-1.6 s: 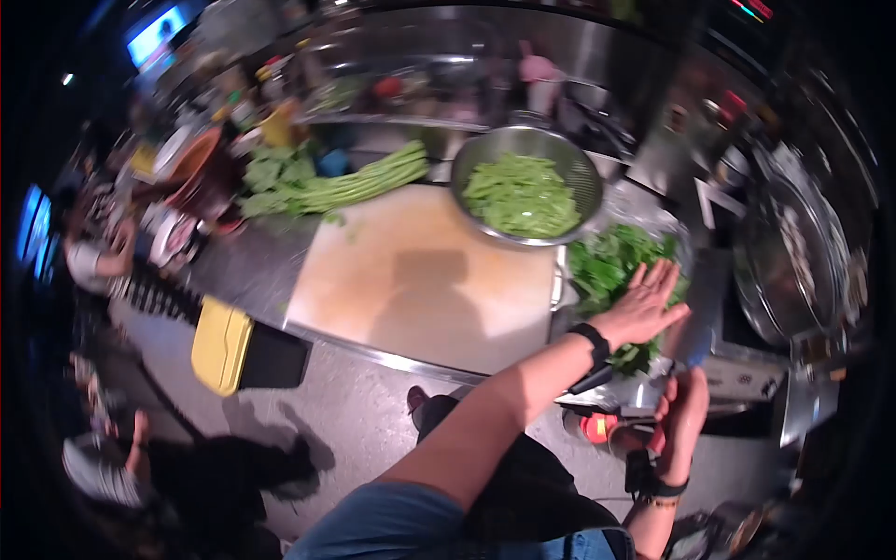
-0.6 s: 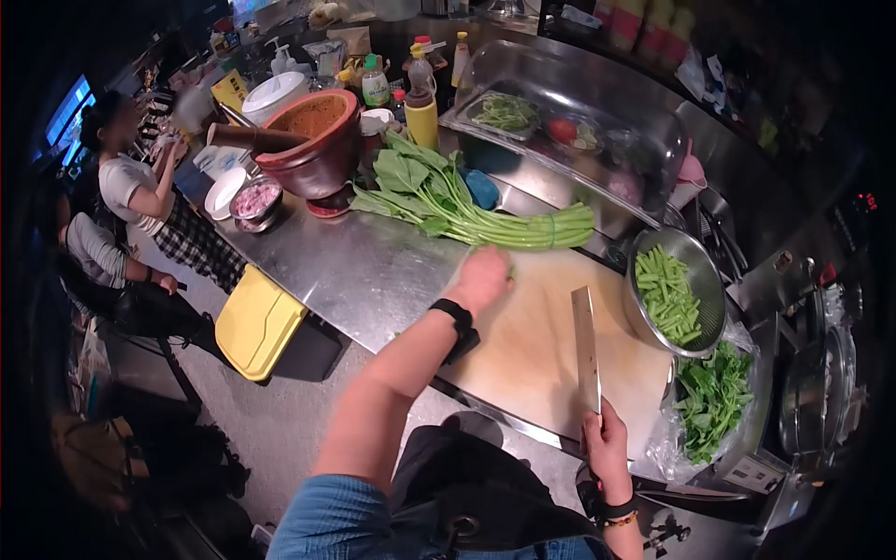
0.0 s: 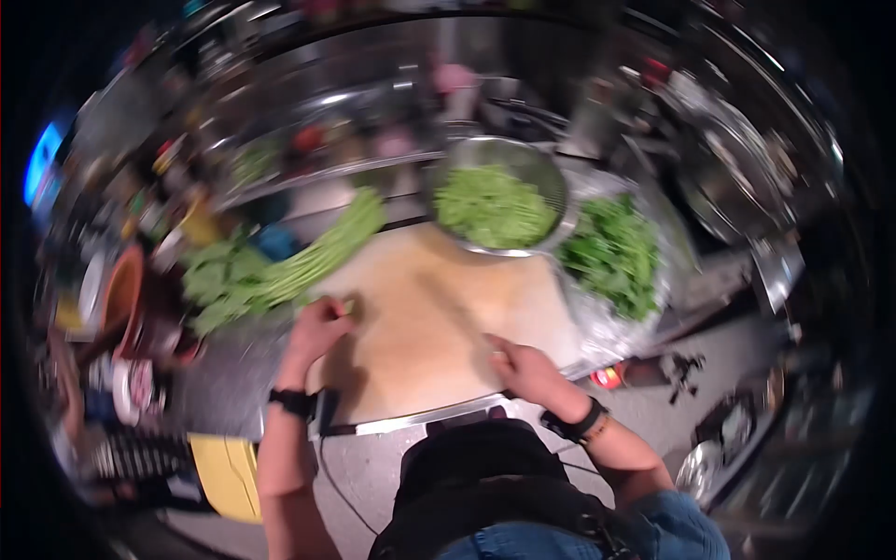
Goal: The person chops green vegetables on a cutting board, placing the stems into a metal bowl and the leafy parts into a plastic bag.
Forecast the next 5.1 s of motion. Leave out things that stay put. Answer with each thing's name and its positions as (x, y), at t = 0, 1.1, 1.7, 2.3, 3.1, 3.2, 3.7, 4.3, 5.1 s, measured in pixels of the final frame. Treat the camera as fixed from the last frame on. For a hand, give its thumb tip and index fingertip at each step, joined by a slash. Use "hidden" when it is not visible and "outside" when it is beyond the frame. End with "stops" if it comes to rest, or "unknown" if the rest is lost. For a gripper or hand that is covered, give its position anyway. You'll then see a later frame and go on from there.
cleaver with red handle: (459, 308) (459, 289) (464, 269) (401, 255) (386, 245) stops
bunch of long-stemmed leafy greens: (280, 274) (280, 274) (285, 293) (260, 339) (299, 361) (309, 361) (315, 361) (316, 357) (299, 368)
left hand: (358, 322)/(349, 319) (327, 301)/(292, 248) (322, 291)/(312, 263) (299, 336)/(260, 276) (343, 357)/(323, 301) (351, 362)/(336, 307) (356, 361)/(344, 314) (367, 361)/(350, 309) (370, 363)/(342, 309)
right hand: (493, 356)/(490, 339) (491, 353)/(488, 318) (474, 333)/(470, 303) (417, 307)/(404, 293) (379, 315)/(383, 307) (390, 323)/(392, 316) (394, 326)/(419, 330) (390, 328)/(387, 311) (394, 299)/(383, 283)

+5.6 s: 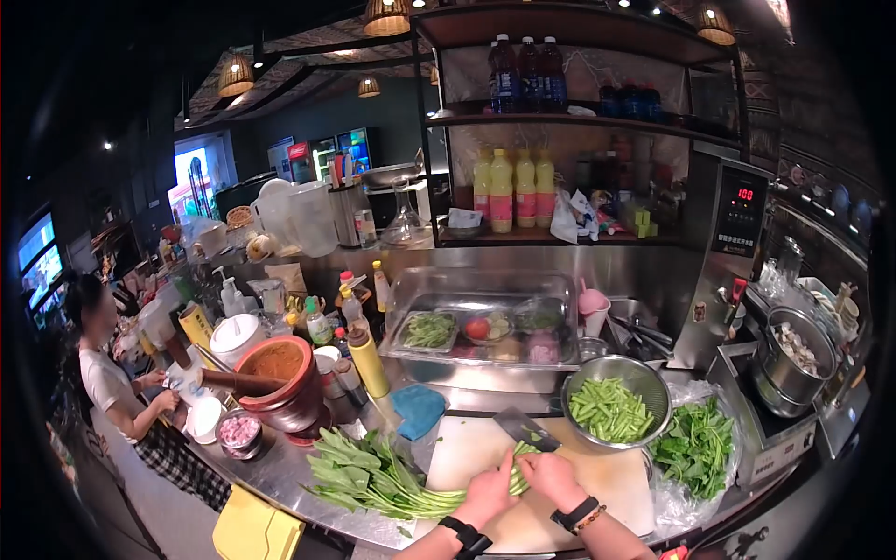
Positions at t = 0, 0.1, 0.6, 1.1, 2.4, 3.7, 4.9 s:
bunch of long-stemmed leafy greens: (413, 496) (414, 497) (409, 504) (404, 503) (388, 520) (403, 517) (419, 509)
left hand: (518, 497)/(509, 449) (516, 499)/(507, 450) (507, 505)/(504, 462) (500, 506)/(507, 463) (496, 503)/(507, 490) (494, 494)/(504, 488) (500, 523)/(511, 477)
right hand: (522, 463)/(521, 457) (526, 455)/(523, 454) (534, 447)/(528, 452) (544, 444)/(539, 448) (546, 456)/(541, 453) (552, 467)/(543, 462) (543, 452)/(541, 461)

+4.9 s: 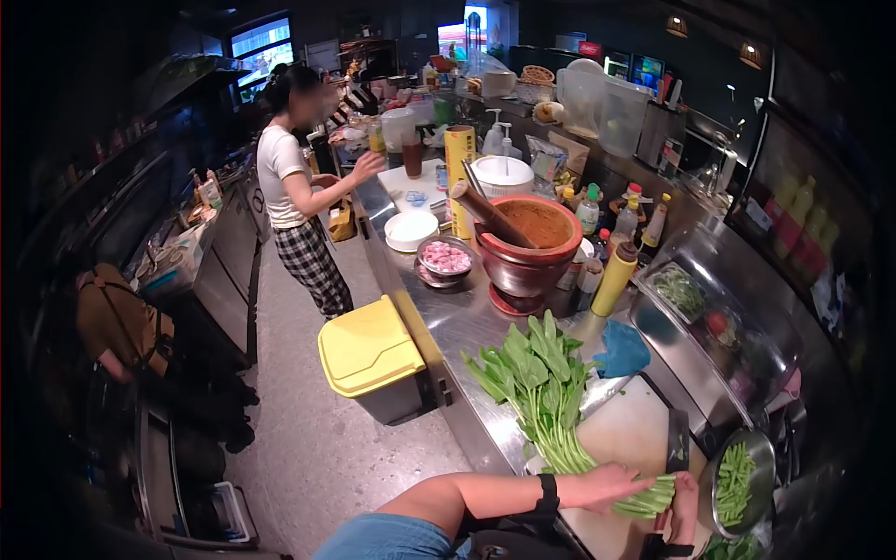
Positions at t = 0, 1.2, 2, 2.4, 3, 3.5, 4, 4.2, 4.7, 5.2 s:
cleaver with red handle: (678, 440) (678, 440) (678, 440) (678, 440) (678, 440) (678, 440) (678, 440) (678, 440) (677, 444) (704, 473)
bunch of long-stemmed leafy greens: (563, 442) (577, 439) (568, 445) (575, 437) (567, 430) (572, 433) (577, 439) (578, 439) (582, 444) (586, 435)
left hand: (603, 505)/(655, 476) (619, 501)/(655, 464) (603, 504)/(649, 475) (618, 496)/(663, 462) (622, 495)/(659, 466) (621, 502)/(664, 462) (613, 503)/(657, 461) (616, 503)/(660, 459) (618, 500)/(662, 462) (637, 485)/(671, 444)
right hand: (678, 474)/(670, 480) (637, 522)/(640, 520) (690, 481)/(681, 484) (701, 446)/(702, 443) (674, 426)/(680, 413) (689, 470)/(686, 462) (677, 470)/(671, 459) (684, 468)/(677, 458) (674, 489)/(689, 472) (689, 515)/(685, 511)

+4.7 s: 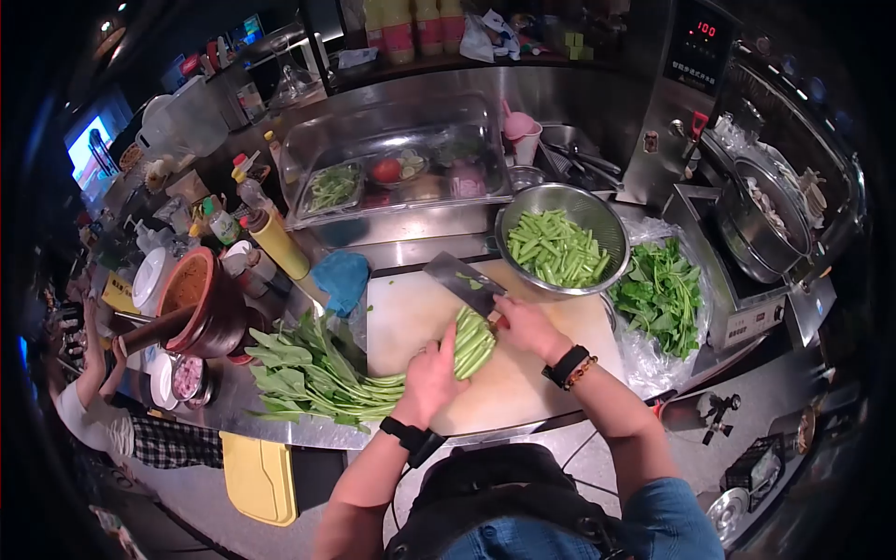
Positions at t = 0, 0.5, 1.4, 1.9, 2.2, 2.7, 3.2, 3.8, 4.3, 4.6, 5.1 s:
cleaver with red handle: (465, 281) (512, 275) (477, 317) (472, 316) (468, 315) (478, 311) (465, 335) (449, 328) (472, 301) (496, 305) (524, 309)
bunch of long-stemmed leafy greens: (370, 392) (368, 379) (369, 377) (363, 375) (364, 377) (357, 375) (359, 375) (348, 376) (355, 369) stops
left hand: (463, 382)/(450, 323) (463, 354)/(443, 301) (460, 361)/(434, 326) (461, 357)/(433, 324) (461, 366)/(439, 331) (454, 381)/(417, 319) (445, 380)/(415, 337) (443, 373)/(416, 336) (447, 361)/(421, 325) (457, 366)/(420, 315) (481, 361)/(444, 304)
right hand: (498, 319)/(494, 293) (531, 328)/(527, 326) (517, 357)/(519, 347) (496, 347)/(504, 345) (489, 345)/(501, 346) (505, 358)/(510, 364) (490, 385)/(496, 378) (465, 362)/(474, 362) (484, 349)/(490, 349) (511, 360)/(512, 363) (537, 365)/(535, 374)

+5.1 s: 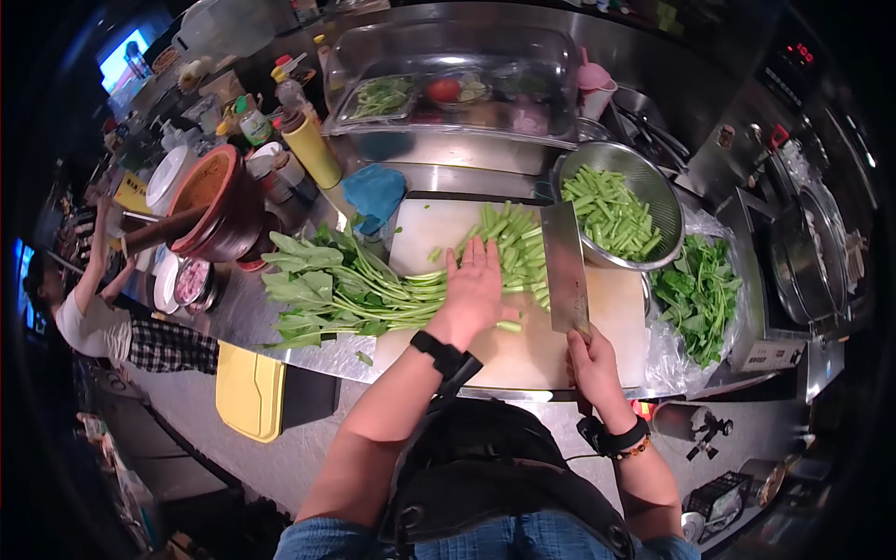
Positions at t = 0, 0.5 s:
cleaver with red handle: (564, 267) (520, 295)
left hand: (509, 313)/(483, 242) (432, 327)/(411, 276)
right hand: (570, 333)/(564, 341) (545, 355)/(547, 367)

